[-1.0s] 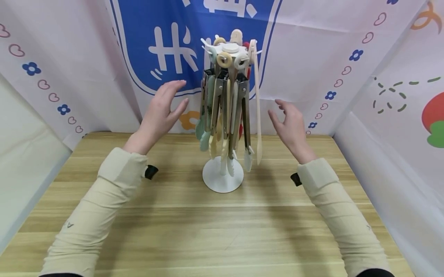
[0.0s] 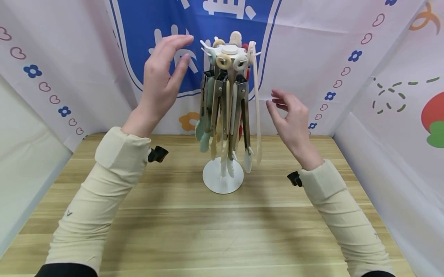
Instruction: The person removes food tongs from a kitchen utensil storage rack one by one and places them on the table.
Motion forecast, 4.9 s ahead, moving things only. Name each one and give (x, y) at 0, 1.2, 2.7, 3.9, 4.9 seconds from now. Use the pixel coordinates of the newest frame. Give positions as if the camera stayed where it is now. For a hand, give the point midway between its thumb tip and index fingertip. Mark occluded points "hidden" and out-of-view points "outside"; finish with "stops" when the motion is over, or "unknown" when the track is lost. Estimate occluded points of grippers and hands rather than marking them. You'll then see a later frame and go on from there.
beige plastic tongs: (257, 105) (257, 105) (256, 105) (263, 103) (272, 107)
left hand: (186, 48) (205, 48) stops
right hand: (263, 97) (250, 102) (243, 104) (250, 102) (259, 104)

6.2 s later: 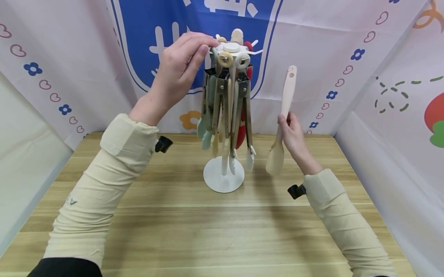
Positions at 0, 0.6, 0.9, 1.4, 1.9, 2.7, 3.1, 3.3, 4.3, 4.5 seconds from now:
beige plastic tongs: (283, 121) (283, 133) (283, 141) (282, 155) (281, 166) (282, 177) (280, 178) (280, 179) stops
right hand: (274, 114) (276, 123) (276, 131) (274, 145) (272, 157) (270, 168) stops

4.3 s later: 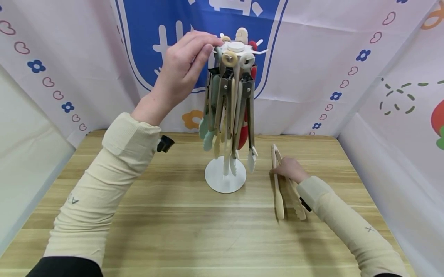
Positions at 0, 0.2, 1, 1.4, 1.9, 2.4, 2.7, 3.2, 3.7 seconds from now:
right hand: (270, 171) (271, 169) (268, 140) (264, 127) (260, 112) (257, 100) (251, 100) (243, 107) (239, 110)

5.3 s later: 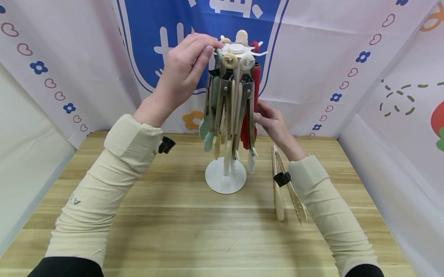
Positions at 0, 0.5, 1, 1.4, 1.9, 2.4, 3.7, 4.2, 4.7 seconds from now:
red and steel tongs: (255, 101) (257, 95) (263, 94) (267, 101) (274, 108) (280, 114) (302, 133) (307, 142) (311, 151)
right hand: (246, 108) (246, 105) (252, 105) (258, 110) (265, 114) (272, 117) (294, 132) (299, 140) (302, 149)

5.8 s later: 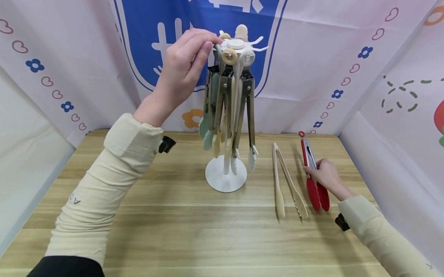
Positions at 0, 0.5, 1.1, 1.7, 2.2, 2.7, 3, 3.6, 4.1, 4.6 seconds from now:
red and steel tongs: (312, 172) (310, 176) stops
right hand: (303, 168) (301, 174) (298, 176) (298, 177) (300, 171) (295, 148) (287, 136) (277, 122) (276, 113) (267, 106)

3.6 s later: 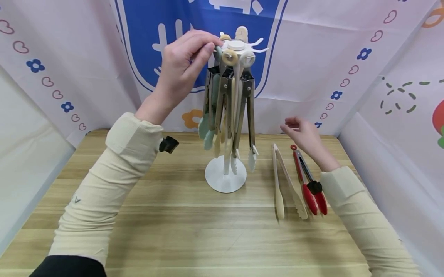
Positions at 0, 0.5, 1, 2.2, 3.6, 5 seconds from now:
beige plastic tongs: (241, 34) (241, 34) (241, 34) (241, 34) (252, 81) (261, 78)
right hand: (277, 123) (276, 114) (267, 107) (244, 106) (236, 107) (249, 100)

